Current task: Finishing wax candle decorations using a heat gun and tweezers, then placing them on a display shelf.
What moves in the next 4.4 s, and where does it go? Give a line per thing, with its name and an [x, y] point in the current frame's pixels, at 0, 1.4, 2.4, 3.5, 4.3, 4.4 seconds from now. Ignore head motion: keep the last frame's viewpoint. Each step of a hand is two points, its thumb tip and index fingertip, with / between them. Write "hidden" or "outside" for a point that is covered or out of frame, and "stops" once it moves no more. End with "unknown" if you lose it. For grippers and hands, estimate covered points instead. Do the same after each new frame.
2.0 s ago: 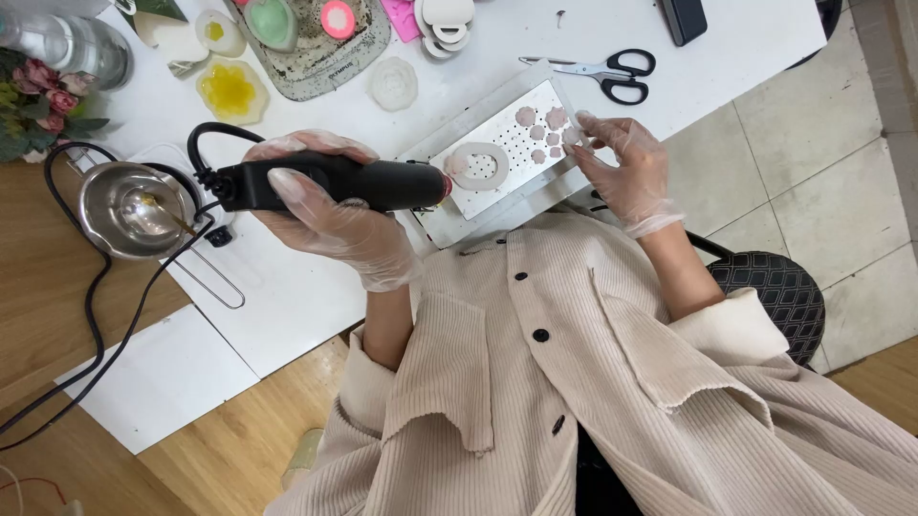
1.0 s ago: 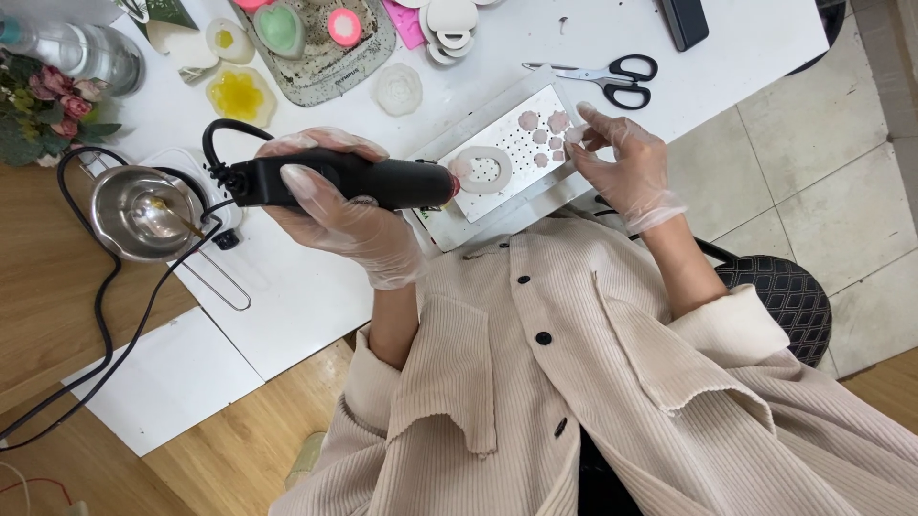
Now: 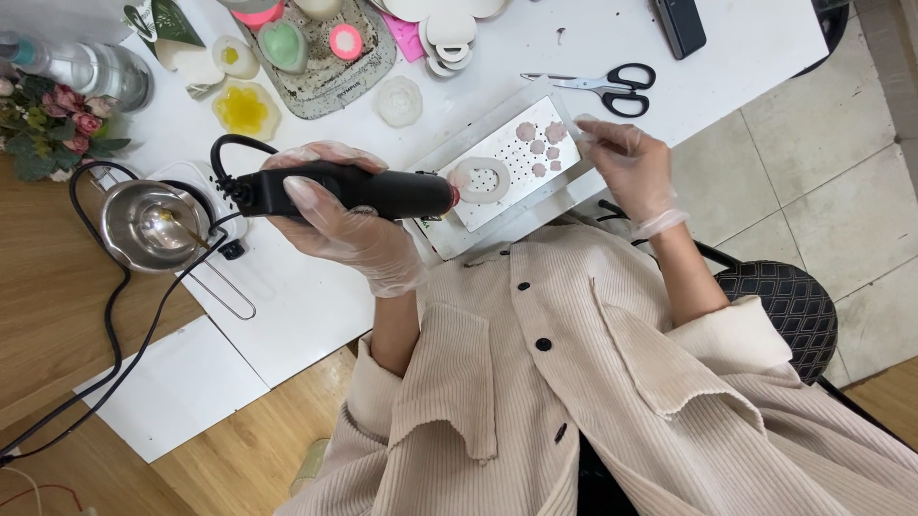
black heat gun: [344, 192] [373, 146] [375, 152] stops
small pale wax flower: [585, 135] [568, 150] [569, 153] [566, 149] stops
left hand: [289, 178]/[296, 155] [341, 121]/[330, 99] [342, 126]/[337, 111] [334, 131]/[335, 114] stops
right hand: [584, 147]/[584, 126] [570, 167]/[573, 147] [570, 166]/[580, 149] [570, 155]/[571, 138] stops

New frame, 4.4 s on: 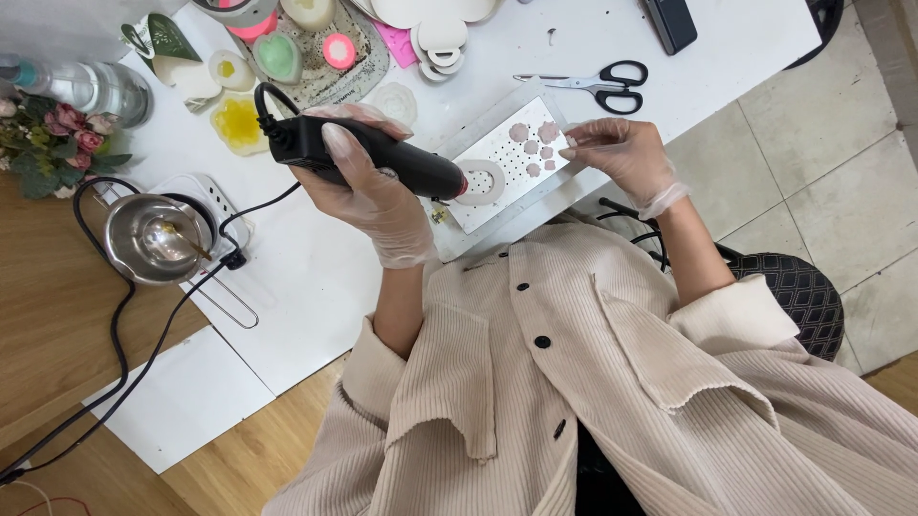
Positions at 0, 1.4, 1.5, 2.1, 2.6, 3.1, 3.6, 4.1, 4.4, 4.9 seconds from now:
black heat gun: [369, 155] [378, 138] [376, 136] [389, 120] [386, 116] [386, 116] [387, 117] [383, 117] [380, 115] [385, 106]
small pale wax flower: [567, 145] [573, 148] [577, 144] [571, 143] [569, 154] [570, 154] [564, 146] [566, 144] [582, 130] [514, 167]
left hand: [332, 129]/[338, 115] [358, 108]/[347, 95] [355, 107]/[345, 94] [386, 84]/[363, 74] [386, 83]/[346, 65] [385, 83]/[341, 60] [389, 83]/[354, 67] [381, 83]/[350, 70] [377, 81]/[346, 66] [382, 74]/[346, 57]
right hand: [570, 155]/[572, 138] [573, 150]/[576, 123] [581, 142]/[582, 125] [572, 151]/[575, 130] [574, 168]/[573, 143] [569, 167]/[570, 140] [561, 164]/[569, 136] [563, 157]/[575, 136] [578, 142]/[587, 116] [517, 181]/[518, 156]

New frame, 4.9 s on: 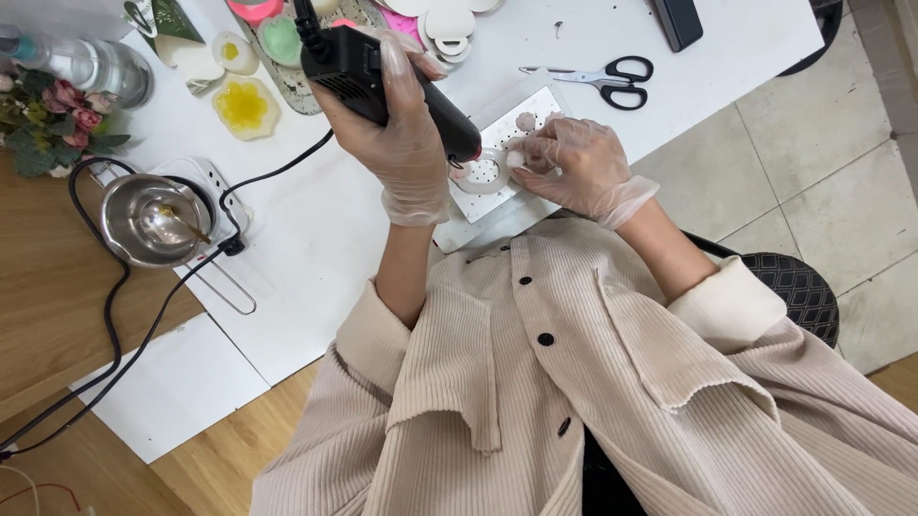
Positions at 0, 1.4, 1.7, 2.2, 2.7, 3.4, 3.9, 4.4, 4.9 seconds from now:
black heat gun: [392, 89] [403, 88] [402, 96] [391, 102] [380, 106] [373, 120] [369, 129] stops
oval wax ring: [480, 171] [480, 171] [480, 171] [480, 171] [486, 160] [495, 158] stops
small pale wax flower: [515, 159] [495, 153] [494, 152] [493, 152] [487, 150] hidden hidden hidden hidden
left hand: [390, 55]/[353, 36] [409, 49]/[374, 29] [405, 58]/[388, 48] [387, 68]/[373, 52] [370, 71]/[356, 55] [353, 87]/[337, 73] [345, 97]/[335, 87] [343, 92]/[329, 74] [348, 92]/[339, 81]
right hand: [518, 173]/[519, 148] [501, 168]/[497, 142] [502, 165]/[492, 139] [499, 164]/[491, 138] [496, 190]/[506, 101] [503, 196]/[475, 105] [510, 195]/[475, 93] [495, 196]/[483, 99] [514, 186]/[461, 103]

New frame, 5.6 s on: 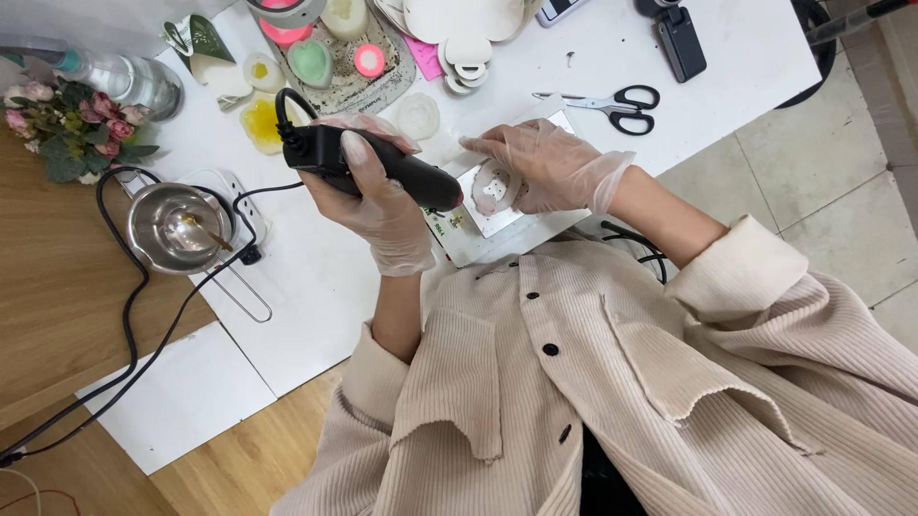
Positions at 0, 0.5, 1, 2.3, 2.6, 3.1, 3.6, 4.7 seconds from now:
black heat gun: [374, 166] [364, 171] [375, 161] [410, 127] [402, 111] [403, 107] [402, 101] [408, 97]
pink wax flower: hidden [570, 148] [565, 149] [572, 142] [577, 136] [554, 143] [549, 148] [528, 157]
left hand: [354, 135]/[344, 122] [332, 144]/[327, 128] [339, 132]/[336, 116] [399, 92]/[388, 80] [397, 78]/[381, 67] [410, 76]/[384, 61] [409, 69]/[386, 54] [418, 61]/[388, 41]
right hand: [521, 209]/[466, 141] [600, 134]/[604, 116] [561, 150]/[572, 125] [575, 155]/[577, 129] [578, 152]/[576, 119] [560, 159]/[554, 124] [553, 164]/[546, 129] [533, 176]/[523, 128]

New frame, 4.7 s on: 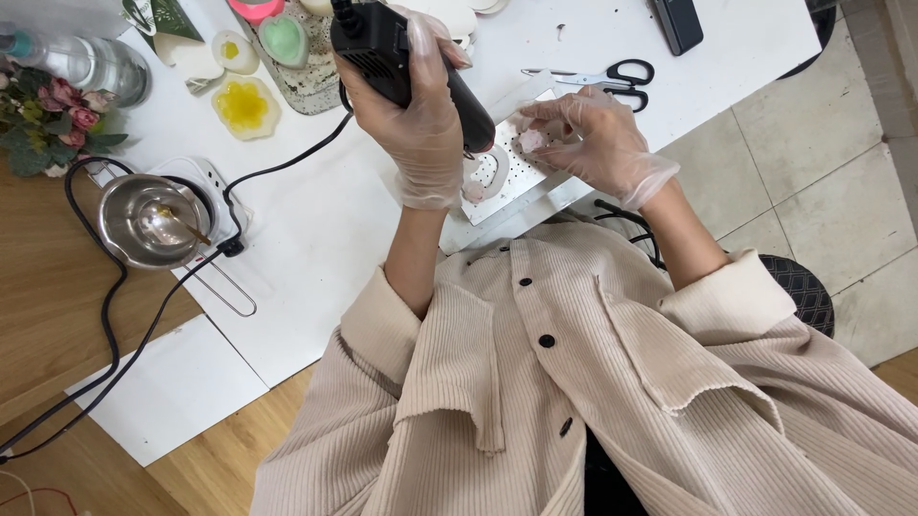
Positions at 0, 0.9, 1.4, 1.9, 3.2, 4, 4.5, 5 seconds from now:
black heat gun: [412, 75] [416, 73] [420, 73] [421, 72] [373, 122] [377, 126] [380, 123] [374, 113]
pink wax flower: [531, 140] [530, 144] [525, 149] [503, 151] [508, 152] [490, 160] [480, 165] [471, 179]
left hand: [424, 35]/[389, 11] [432, 37]/[394, 10] [437, 38]/[396, 9] [438, 39]/[410, 24] [354, 89]/[341, 75] [359, 89]/[353, 82] [366, 90]/[357, 82] [348, 81]/[343, 69]
right hand: [535, 160]/[525, 110] [535, 163]/[527, 117] [522, 162]/[523, 121] [505, 169]/[499, 130] [491, 211]/[548, 115] [481, 192]/[527, 92] [495, 203]/[490, 109] [542, 131]/[543, 103]

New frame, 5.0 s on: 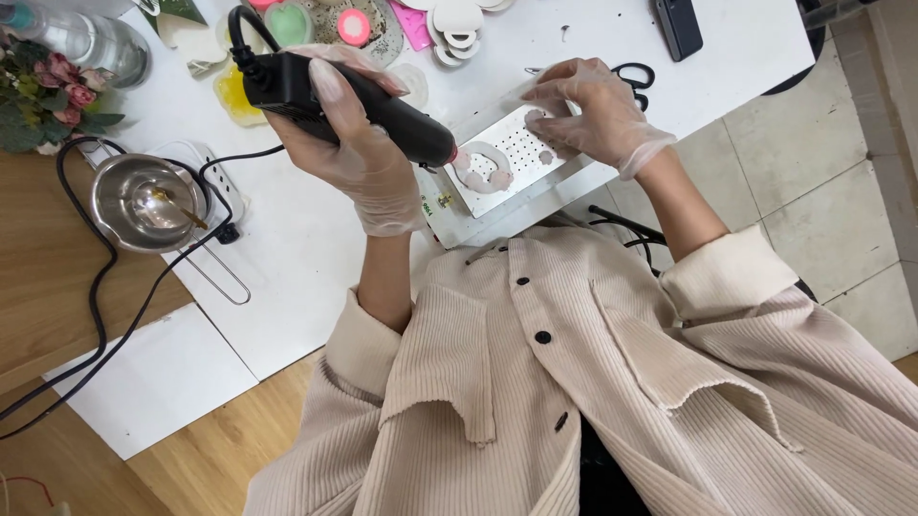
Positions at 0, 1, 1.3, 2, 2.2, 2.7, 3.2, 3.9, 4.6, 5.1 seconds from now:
black heat gun: [353, 106] [366, 105] [370, 103] [374, 104] [371, 100] [401, 87] stops
pink wax flower: [535, 119] [569, 107] [573, 114] [571, 118] [574, 108] [557, 121] [536, 122] [542, 99] [546, 93] [560, 97]
left hand: [325, 73]/[322, 61] [354, 69]/[349, 63] [355, 69]/[346, 57] [364, 66]/[349, 52] [365, 66]/[356, 55] [418, 52]/[389, 27] [428, 49]/[394, 27] [420, 48]/[382, 19] [420, 44]/[395, 27] [419, 44]/[389, 26]
right hand: [530, 129]/[530, 101] [568, 119]/[571, 89] [573, 127]/[578, 100] [566, 134]/[573, 112] [570, 127]/[580, 99] [557, 136]/[559, 111] [532, 141]/[541, 113] [540, 109]/[552, 84] [546, 105]/[558, 83] [561, 108]/[572, 84]

